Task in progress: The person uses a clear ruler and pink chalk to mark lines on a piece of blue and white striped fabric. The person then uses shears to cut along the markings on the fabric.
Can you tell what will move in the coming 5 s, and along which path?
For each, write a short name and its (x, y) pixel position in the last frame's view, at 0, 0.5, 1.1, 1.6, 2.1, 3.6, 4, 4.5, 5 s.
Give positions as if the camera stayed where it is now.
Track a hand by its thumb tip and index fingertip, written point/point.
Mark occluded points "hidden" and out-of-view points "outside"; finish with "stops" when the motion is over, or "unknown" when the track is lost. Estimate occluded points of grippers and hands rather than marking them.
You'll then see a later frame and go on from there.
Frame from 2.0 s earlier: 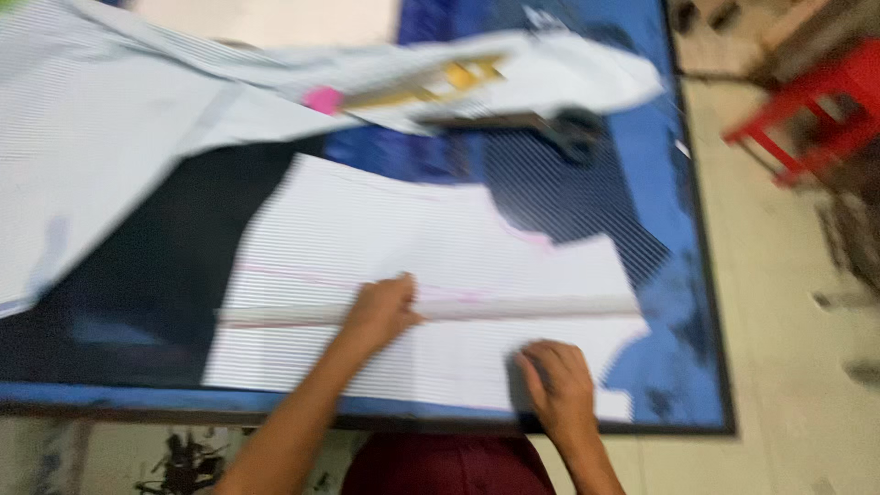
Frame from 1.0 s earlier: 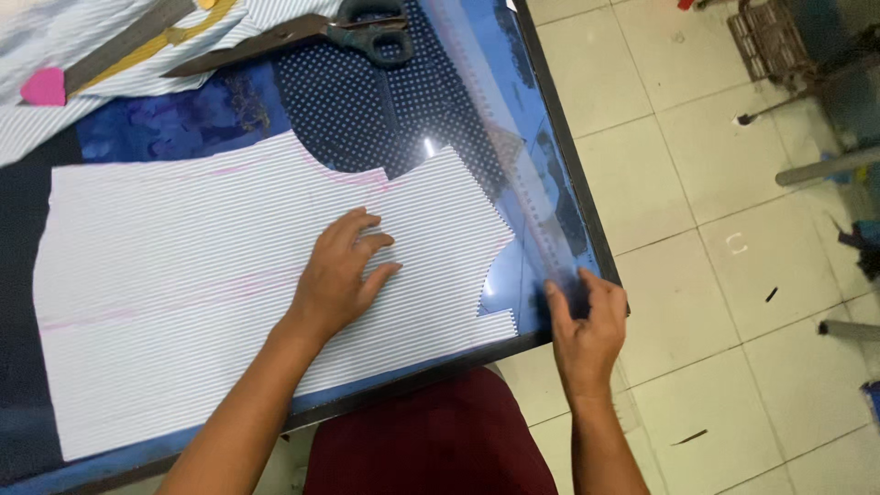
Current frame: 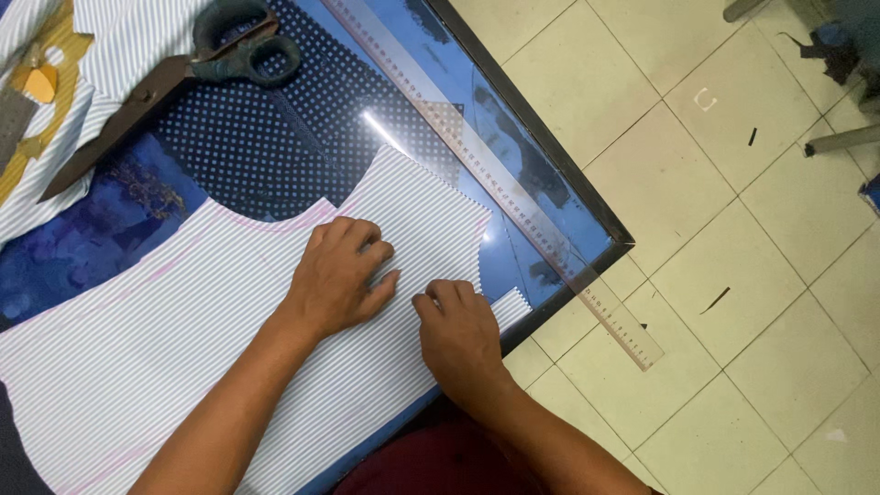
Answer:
pink tailor's chalk: outside outside outside outside outside outside outside (101, 290) (591, 283)
left hand: (395, 273)/(386, 259) (402, 266)/(391, 251) (366, 299)/(352, 291) (378, 346)/(363, 339) (258, 421)/(237, 419) (33, 302)/(40, 303) outside (71, 290)/(64, 273) (426, 308)/(399, 243)
right hand: (428, 310)/(419, 300) (433, 305)/(424, 296) (409, 321)/(400, 314) (404, 367)/(402, 365) (400, 374)/(399, 360) (251, 409)/(254, 400) outside (93, 320)/(98, 260) (580, 276)/(591, 278)

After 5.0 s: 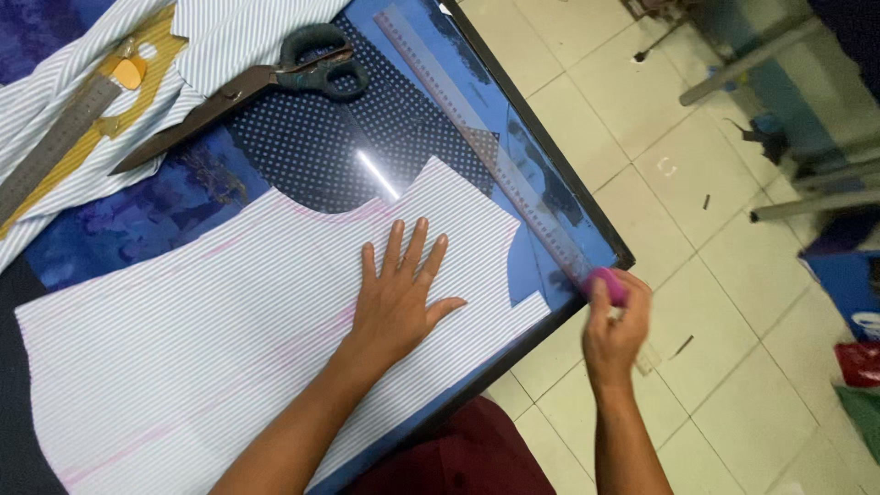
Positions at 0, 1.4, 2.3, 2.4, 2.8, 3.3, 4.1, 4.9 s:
clear plastic ruler: (512, 182) (431, 248) (531, 271) (536, 272) (545, 272) (546, 270) (542, 263) (534, 247)
pink tailor's chalk: (606, 286) (662, 269) (645, 316) (645, 312) (643, 306) (642, 303) (659, 270) (486, 163)
left hand: (462, 300)/(442, 238) (486, 278)/(483, 237) (447, 204)/(374, 159) (453, 198)/(440, 170) (458, 202)/(455, 190) (460, 200)/(457, 189) (468, 199)/(459, 183) (483, 208)/(460, 164)
right hand: (598, 279)/(606, 282) (663, 266)/(658, 270) (646, 312)/(640, 314) (647, 309)/(642, 312) (644, 303)/(641, 305) (642, 298)/(640, 302) (652, 263)/(656, 267) (486, 165)/(488, 143)

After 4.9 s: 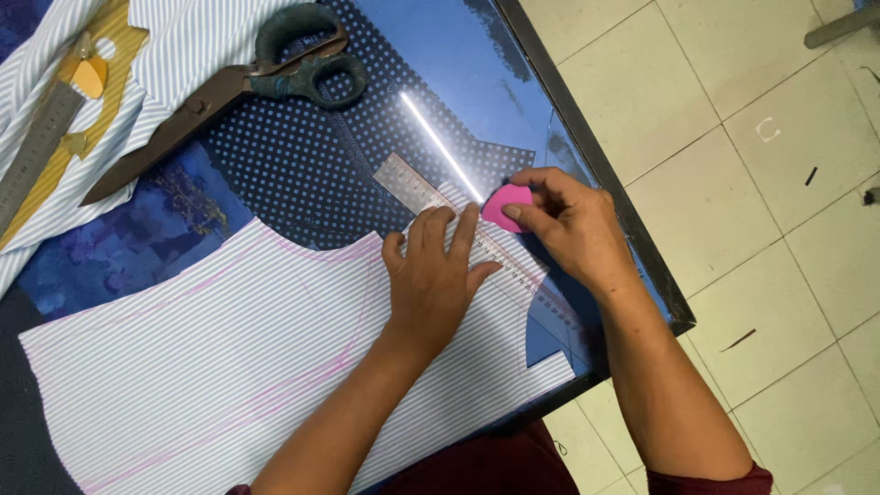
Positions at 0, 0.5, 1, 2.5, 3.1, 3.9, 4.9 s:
clear plastic ruler: (561, 309) (561, 310) (540, 291) (570, 336) (539, 334) (68, 485) (97, 431)
pink tailor's chalk: (507, 208) (513, 212) (457, 173) (620, 293) (695, 398) (288, 294) (230, 213)
left hand: (500, 262)/(473, 208) (498, 262)/(475, 215) (501, 263)/(468, 226) (501, 263)/(467, 230) (467, 328)/(445, 304) (104, 470)/(98, 471) (90, 436)/(77, 452)
right hand: (508, 209)/(513, 179) (513, 213)/(519, 182) (457, 176)/(467, 149) (620, 296)/(632, 260) (702, 397)/(693, 388) (280, 289)/(299, 288) (238, 218)/(206, 204)

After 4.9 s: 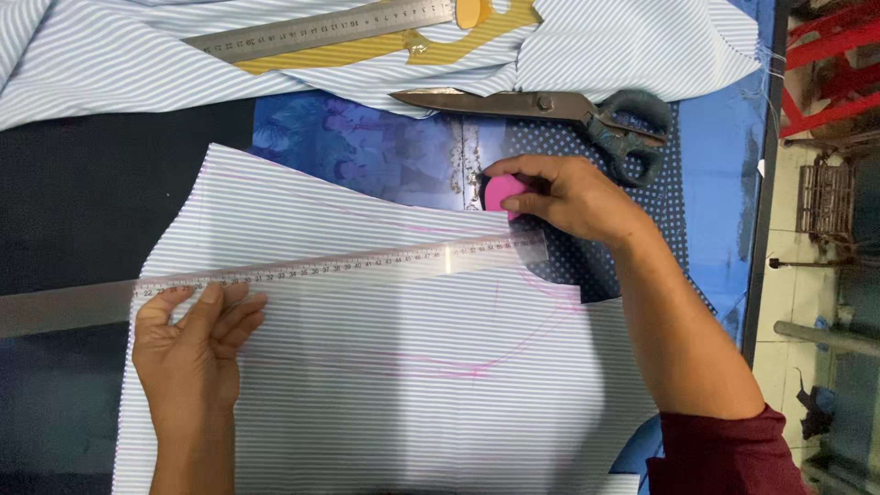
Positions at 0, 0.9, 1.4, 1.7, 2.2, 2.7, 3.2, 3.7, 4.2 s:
clear plastic ruler: (220, 286) (202, 281) (203, 272) (211, 277) (211, 274) (212, 275) (217, 272) (214, 264) (211, 262)
pink tailor's chalk: (505, 195) (511, 206) (497, 192) (474, 189) (443, 207) (489, 200) (518, 209) (521, 209) (483, 207)
left hand: (214, 288)/(186, 294) (203, 280)/(164, 284) (202, 273)/(173, 274) (208, 276)/(177, 278) (216, 273)/(185, 277) (216, 275)/(187, 277) (209, 270)/(179, 275) (209, 265)/(169, 269) (211, 263)/(174, 267)
right hand: (509, 205)/(490, 174) (508, 212)/(493, 184) (498, 198)/(490, 162) (477, 194)/(462, 160) (442, 212)/(423, 179) (489, 213)/(477, 186) (518, 218)/(504, 195) (519, 214)/(508, 193) (481, 214)/(472, 194)

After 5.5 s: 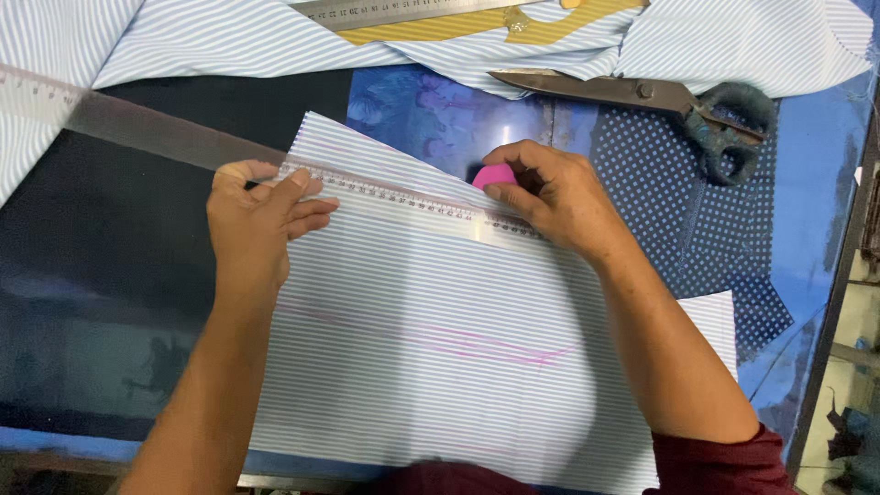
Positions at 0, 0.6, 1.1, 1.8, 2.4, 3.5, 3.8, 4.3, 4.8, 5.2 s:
clear plastic ruler: (268, 165) (261, 153) (281, 175) (297, 201) (297, 202) (300, 235) (302, 234) (302, 230) (298, 220) (276, 192)
pink tailor's chalk: (495, 179) (476, 212) (578, 163) (599, 200) (598, 196) (611, 200) (612, 200) (568, 192) (540, 189) (501, 182)
left hand: (303, 169)/(277, 167) (302, 159)/(277, 156) (268, 187)/(266, 165) (302, 200)/(274, 198) (301, 201)/(275, 200) (305, 234)/(266, 239) (309, 232)/(266, 235) (308, 229)/(270, 232) (297, 216)/(268, 211) (295, 190)/(260, 185)
right hand: (489, 189)/(489, 163) (485, 221)/(479, 225) (583, 167)/(601, 134) (595, 202)/(584, 184) (600, 198)/(599, 181) (609, 199)/(592, 185) (612, 199)/(595, 183) (568, 198)/(557, 179) (531, 200)/(527, 180) (488, 194)/(487, 173)

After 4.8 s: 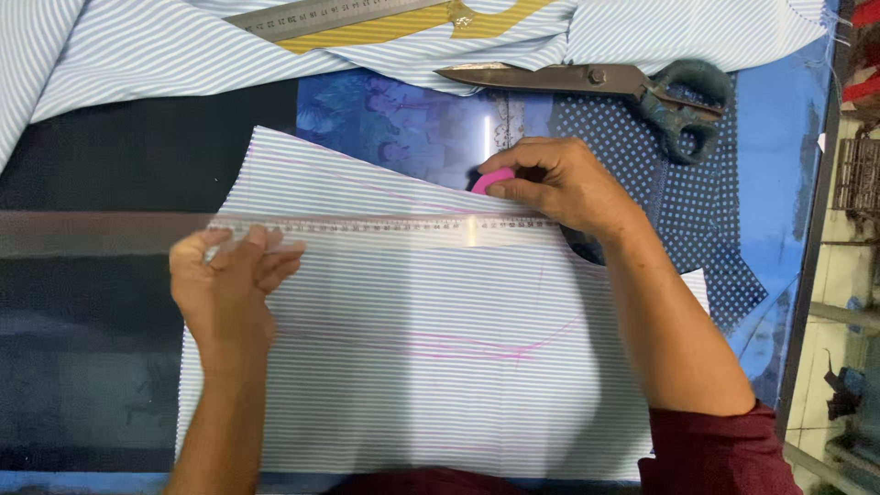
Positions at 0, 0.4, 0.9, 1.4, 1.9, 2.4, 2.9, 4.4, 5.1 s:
clear plastic ruler: (254, 234) (229, 207) (190, 169) (164, 144) (140, 133) (133, 127) (132, 127) (276, 459) (377, 418)
pink tailor's chalk: (494, 182) (453, 179) (414, 170) (374, 157) (296, 128) (253, 113) (228, 114) (687, 327) (706, 404)
left hand: (252, 230)/(222, 227) (247, 203)/(212, 201) (214, 167)/(190, 164) (195, 147)/(174, 143) (173, 137)/(150, 135) (169, 133)/(149, 130) (170, 136)/(148, 133) (247, 462)/(241, 456) (352, 418)/(342, 414)
right hand: (486, 194)/(480, 174) (442, 191)/(438, 170) (406, 181)/(401, 159) (369, 170)/(363, 148) (291, 142)/(282, 120) (252, 129)/(235, 106) (228, 122)/(213, 99) (682, 325)/(679, 319) (704, 402)/(697, 393)

